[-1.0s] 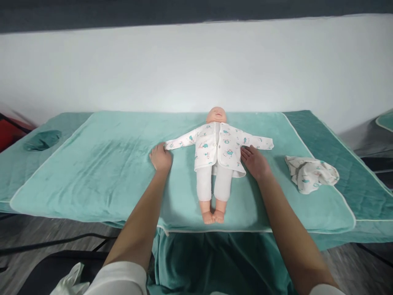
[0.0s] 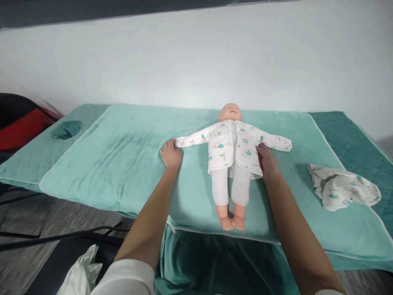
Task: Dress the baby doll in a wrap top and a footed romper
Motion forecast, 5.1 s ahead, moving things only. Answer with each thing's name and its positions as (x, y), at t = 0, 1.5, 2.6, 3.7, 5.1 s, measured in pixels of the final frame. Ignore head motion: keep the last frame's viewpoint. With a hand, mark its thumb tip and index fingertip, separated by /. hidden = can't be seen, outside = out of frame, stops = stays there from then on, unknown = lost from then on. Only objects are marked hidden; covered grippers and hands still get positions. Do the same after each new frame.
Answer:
baby doll: (231, 158) (239, 150) (246, 152) stops
white printed wrap top: (234, 145) (236, 137) (240, 140) (250, 141) (250, 141)
white printed baby pants: (341, 187) (341, 187) (341, 187) (313, 188) (245, 213)
left hand: (174, 147)/(176, 141) (217, 140)/(214, 135) (196, 149)/(198, 152) (212, 164)/(217, 158) (231, 163)/(227, 160)
right hand: (254, 147)/(255, 144) (254, 139)/(249, 136) (252, 170)/(252, 165) (319, 177)/(316, 172) (249, 154)/(247, 153)

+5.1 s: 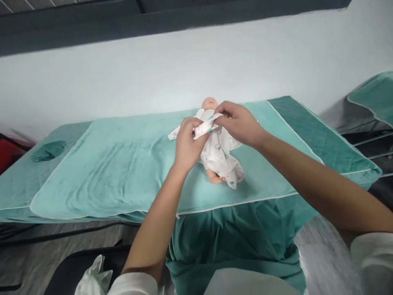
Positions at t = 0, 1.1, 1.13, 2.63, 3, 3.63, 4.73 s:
white printed baby pants: (218, 153) (205, 143) (205, 142) (210, 154) (213, 150) (210, 145) (223, 181)
left hand: (207, 132)/(204, 130) (193, 117)/(181, 113) (192, 116)/(179, 113) (210, 125)/(210, 123) (213, 141)/(213, 131) (203, 130)/(207, 125) (229, 169)/(227, 173)
right hand: (215, 120)/(214, 121) (204, 101)/(206, 104) (205, 96)/(210, 103) (207, 136)/(207, 139) (217, 116)/(207, 130) unknown

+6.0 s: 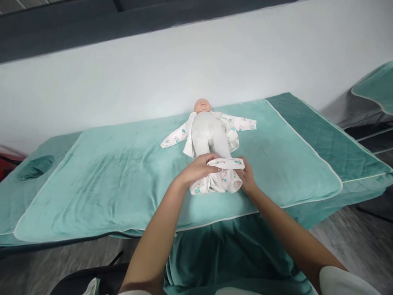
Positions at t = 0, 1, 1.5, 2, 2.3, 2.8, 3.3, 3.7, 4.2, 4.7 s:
white printed baby pants: (218, 177) (211, 164) (212, 161) (210, 160) (210, 159) (211, 159) (212, 160) (214, 162) (217, 175) (222, 184)
left hand: (223, 170)/(223, 163) (203, 145)/(198, 143) (211, 156)/(203, 144) (199, 142)/(200, 144) (208, 147)/(204, 144) (205, 144)/(202, 142) (202, 147)/(201, 144) (207, 153)/(206, 149) (213, 173)/(208, 166) (220, 191)/(214, 188)
right hand: (231, 165)/(234, 166) (204, 155)/(204, 152) (205, 140)/(210, 142) (205, 146)/(207, 144) (203, 145)/(206, 144) (206, 152)/(204, 150) (207, 156)/(202, 154) (207, 153)/(208, 150) (210, 164)/(205, 166) (214, 169)/(208, 170)

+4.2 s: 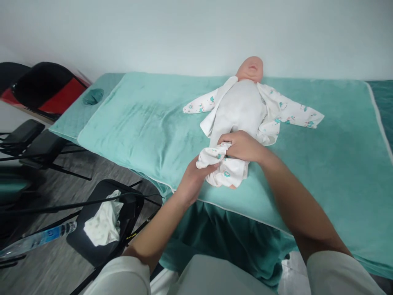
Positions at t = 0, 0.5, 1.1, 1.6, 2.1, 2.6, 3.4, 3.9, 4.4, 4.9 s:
white printed baby pants: (225, 166) (227, 179) (223, 177) (224, 172) (221, 167) (216, 173) (220, 169) (220, 163) (220, 163) (220, 166)
left hand: (220, 164)/(219, 153) (219, 187)/(215, 179) (211, 184)/(208, 176) (217, 183)/(210, 167) (207, 165)/(202, 156) (202, 164)/(200, 159) (208, 160)/(202, 151) (208, 139)/(206, 133) (197, 156)/(201, 161) (205, 152)/(206, 158)
right hand: (224, 150)/(218, 151) (226, 158)/(219, 155) (223, 157)/(219, 155) (225, 153)/(218, 152) (220, 153)/(217, 149) (221, 165)/(224, 159) (226, 159)/(225, 154) (225, 153)/(227, 150) (221, 151)/(222, 146) (221, 156)/(220, 146)

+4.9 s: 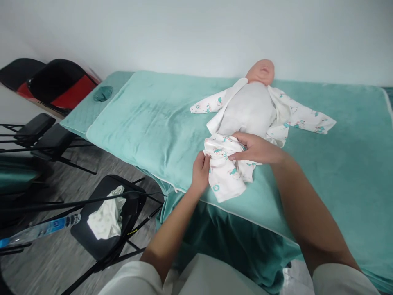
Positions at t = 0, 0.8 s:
white printed baby pants: (226, 168) (227, 155)
left hand: (211, 153)/(212, 159) (214, 132)/(213, 132)
right hand: (228, 158)/(226, 148) (228, 142)/(231, 139)

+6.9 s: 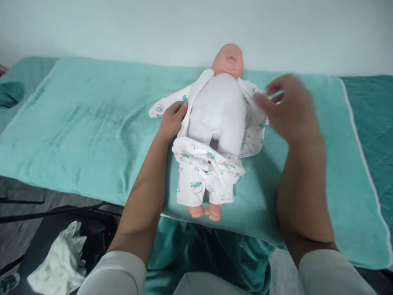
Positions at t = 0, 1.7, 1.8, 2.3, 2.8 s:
white printed wrap top: (251, 113) (260, 103) stops
white printed baby pants: (206, 171) (206, 171) (206, 173) (205, 181) (206, 165)
left hand: (189, 102)/(187, 110) (189, 130)/(186, 124) (191, 143)/(191, 132) (188, 162)/(185, 159) (182, 131)/(178, 133)

